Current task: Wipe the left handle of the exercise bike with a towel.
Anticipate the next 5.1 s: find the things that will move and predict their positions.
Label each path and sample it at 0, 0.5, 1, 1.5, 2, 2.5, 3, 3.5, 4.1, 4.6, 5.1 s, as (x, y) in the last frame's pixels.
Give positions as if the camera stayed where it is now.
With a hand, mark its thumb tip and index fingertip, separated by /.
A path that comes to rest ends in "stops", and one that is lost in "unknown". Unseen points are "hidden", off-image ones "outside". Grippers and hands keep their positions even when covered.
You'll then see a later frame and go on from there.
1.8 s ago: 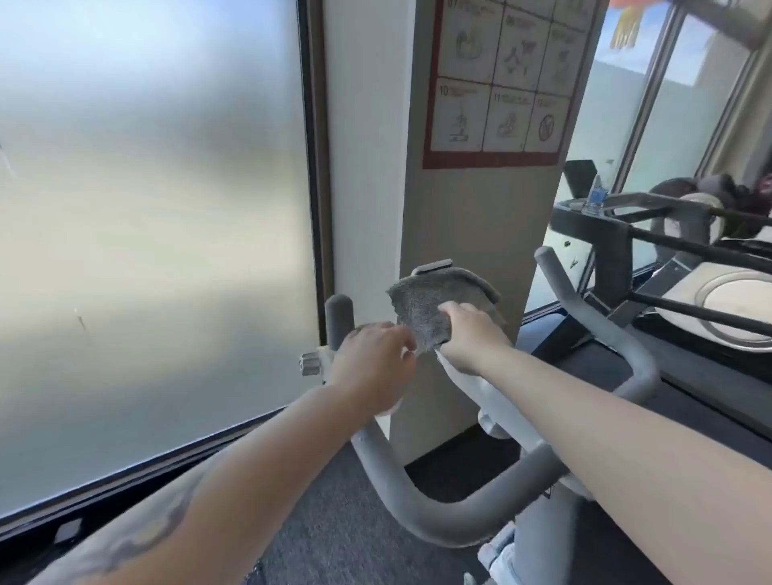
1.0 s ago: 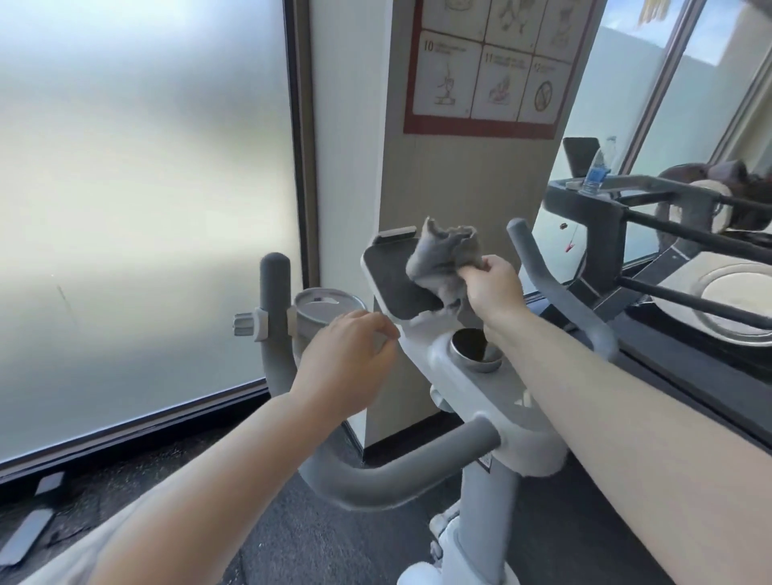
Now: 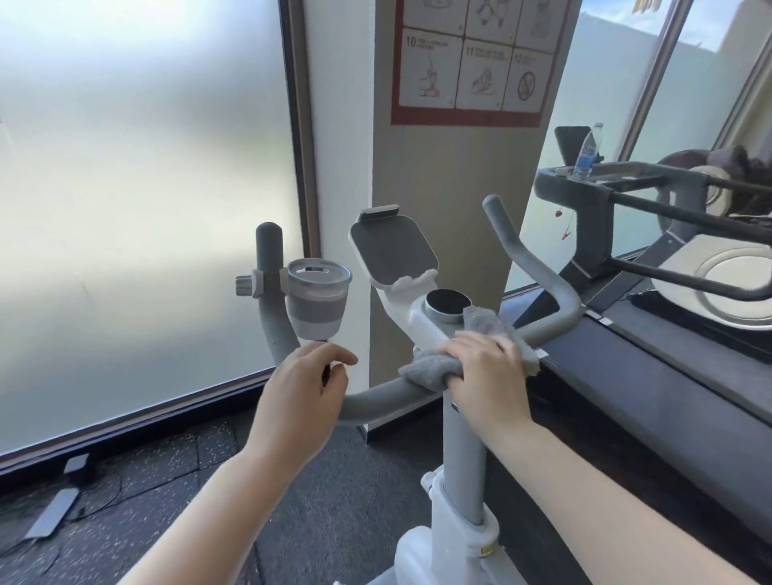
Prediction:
gray towel: (464, 350) (455, 364) (425, 390) (414, 375) (395, 395) (402, 379) (382, 381) (403, 385) (407, 395) (396, 389) (403, 386)
left hand: (334, 366)/(357, 362) (311, 400)/(333, 391) (311, 387)/(328, 384) (314, 389)/(332, 391) (317, 395)/(334, 397) (326, 394)/(345, 397) (327, 398)/(344, 399) (325, 395)/(345, 398) (328, 398)/(346, 398) (325, 401)/(345, 400) (324, 406)/(346, 399)
right hand: (454, 376)/(435, 362) (426, 402)/(408, 360) (445, 418)/(405, 356) (435, 376)/(421, 339) (411, 414)/(388, 362) (414, 404)/(427, 348) (385, 392)/(374, 374) (408, 361)/(395, 360) (445, 356)/(439, 378) (443, 345)/(415, 374) (398, 379)/(377, 407)

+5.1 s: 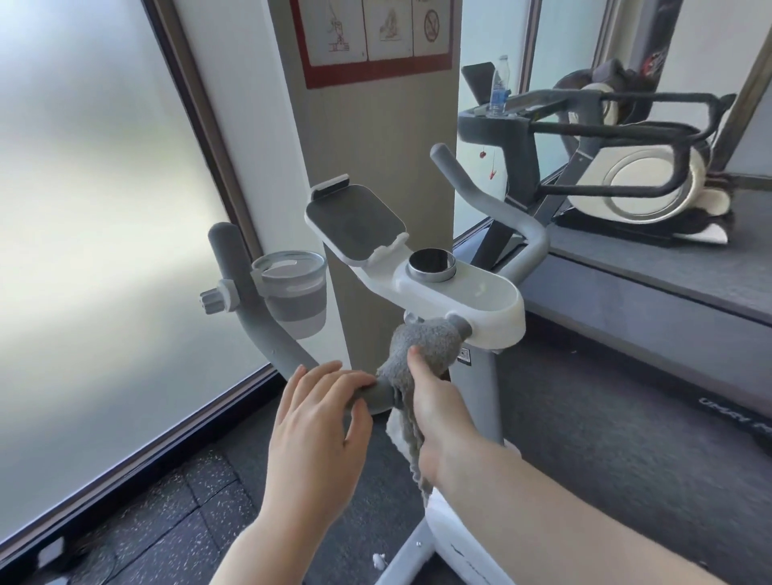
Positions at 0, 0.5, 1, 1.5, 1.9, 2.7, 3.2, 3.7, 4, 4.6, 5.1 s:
gray towel: (416, 356) (418, 344) (410, 362) (418, 353) (416, 397) (425, 326) (384, 362) (379, 366) (363, 383) (339, 377) (352, 374)
left hand: (356, 401)/(372, 386) (357, 395)/(372, 383) (362, 413)/(373, 388) (363, 418)/(374, 393) (361, 416)/(374, 390) (344, 437)/(350, 388) (338, 435)/(352, 392) (334, 457)/(329, 396) (333, 458)/(326, 396) (315, 421)/(325, 373) (329, 402)/(347, 400)
right hand: (411, 351)/(396, 384) (448, 306)/(435, 322) (437, 315)/(421, 338) (443, 317)/(424, 348) (420, 344)/(415, 359) (419, 333)/(423, 337) (365, 390)/(359, 383) (377, 374)/(380, 365) (362, 400)/(364, 382) (328, 361)/(347, 389) (350, 377)/(364, 397)

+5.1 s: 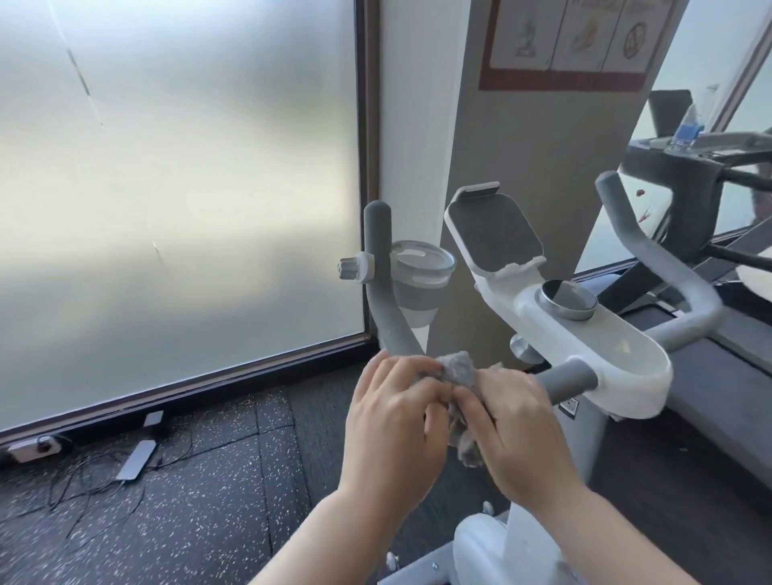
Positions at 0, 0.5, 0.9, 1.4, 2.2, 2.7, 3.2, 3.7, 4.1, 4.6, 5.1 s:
gray towel: (461, 380) (493, 396) (525, 378) (515, 389) (522, 402) (468, 404) (431, 401) (475, 418) (443, 398) (435, 399) (434, 389)
left hand: (433, 398)/(449, 403) (452, 427)/(467, 409) (446, 436)/(468, 397) (443, 439)/(467, 393) (413, 424)/(410, 370) (398, 414)/(404, 369) (396, 399)/(402, 365) (420, 389)/(410, 366) (430, 390)/(412, 363) (419, 394)/(406, 368) (418, 378)/(403, 365)
right hand: (461, 383)/(465, 407) (515, 364)/(522, 381) (543, 380)/(568, 361) (537, 384)/(533, 391) (524, 399)/(544, 365) (465, 432)/(444, 386) (426, 421)/(403, 377) (493, 409)/(472, 378) (434, 362)/(447, 358) (426, 342)/(438, 371) (439, 336)/(438, 341)

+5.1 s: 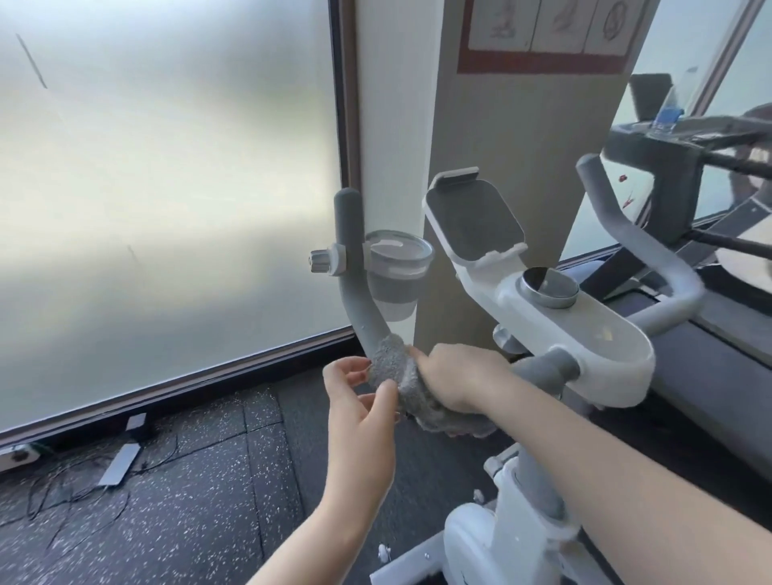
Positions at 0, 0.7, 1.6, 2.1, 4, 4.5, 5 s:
gray towel: (413, 386) (410, 370) (413, 378) (421, 369) (522, 381) (493, 412) (481, 413)
left hand: (393, 376)/(376, 362) (397, 379)/(381, 362) (399, 380)/(380, 364) (393, 383)/(379, 367) (409, 420)/(383, 363) (386, 402)/(380, 367) (385, 410)/(383, 368)
right hand: (416, 330)/(416, 336) (421, 341)/(427, 354) (420, 344)/(428, 359) (427, 368)/(433, 402) (493, 404)/(465, 405) (514, 396)/(479, 365) (494, 388)/(470, 372)

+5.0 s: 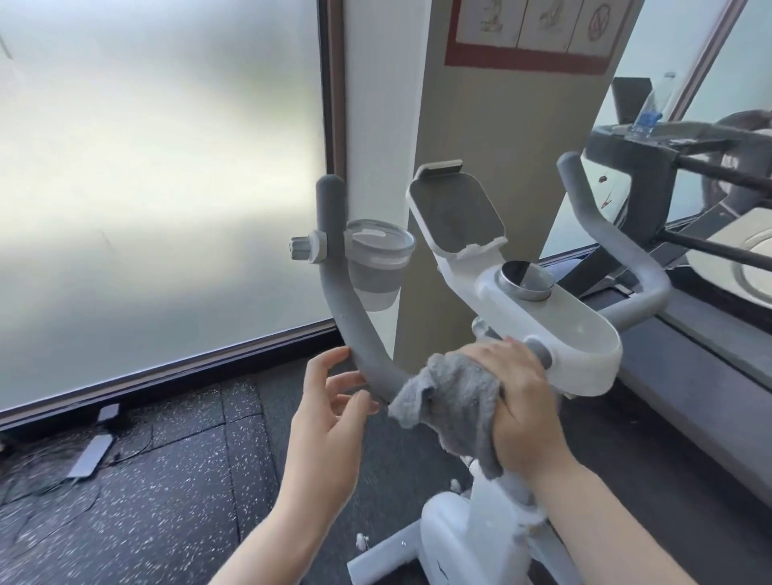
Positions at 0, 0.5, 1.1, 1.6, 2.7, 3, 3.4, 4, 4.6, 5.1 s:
gray towel: (456, 400) (436, 398) (482, 385) (494, 368) (424, 396) (421, 396) (430, 394) (438, 395) (387, 385) (387, 387)
left hand: (362, 397)/(361, 355) (375, 374)/(360, 346) (401, 378)/(415, 375) (399, 377)/(412, 376) (347, 375)/(362, 346) (342, 368)/(361, 343) (343, 369)/(368, 352) (346, 372)/(370, 358) (348, 372)/(371, 357) (341, 366)/(359, 346)
right hand: (469, 376)/(446, 361) (412, 393)/(412, 376) (490, 361)/(479, 350) (431, 380)/(422, 369) (406, 402)/(429, 366) (408, 410)/(428, 361) (419, 415)/(430, 363) (458, 390)/(445, 356) (384, 383)/(397, 354) (357, 384)/(387, 363)

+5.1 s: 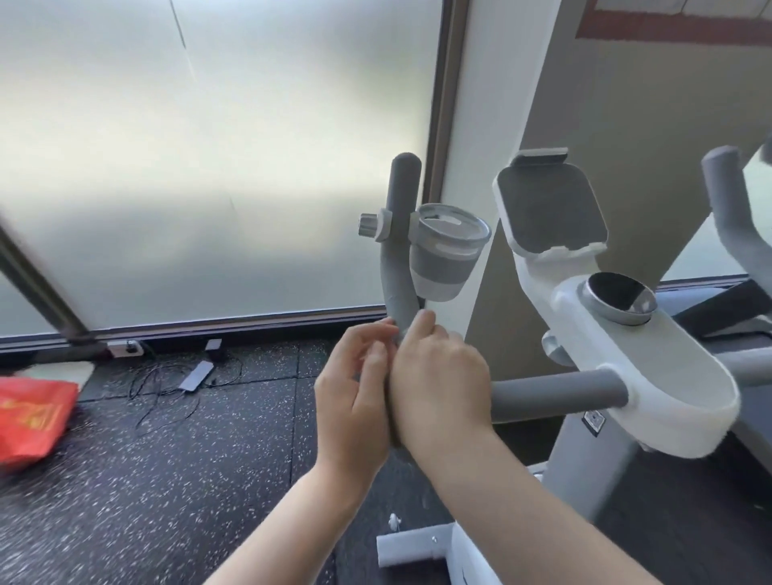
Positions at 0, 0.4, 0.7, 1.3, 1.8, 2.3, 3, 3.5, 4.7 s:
gray towel: (420, 380) (419, 383) (396, 329) (411, 292) (406, 265) (387, 302) (398, 297) (395, 325) (378, 310)
left hand: (376, 347)/(398, 332) (369, 337)/(391, 332) (367, 321)/(391, 319) (373, 290)/(382, 272) (356, 268)/(380, 247) (358, 268)/(382, 256) (361, 278)/(375, 257) (354, 280)/(373, 262) (343, 276)/(359, 259)
right hand: (396, 370)/(429, 356) (417, 399)/(451, 367) (389, 342)/(421, 318) (402, 333)/(411, 285) (385, 312)/(401, 266) (396, 284)/(404, 281) (414, 265)/(411, 286) (407, 270)/(419, 284) (393, 297)/(422, 278)

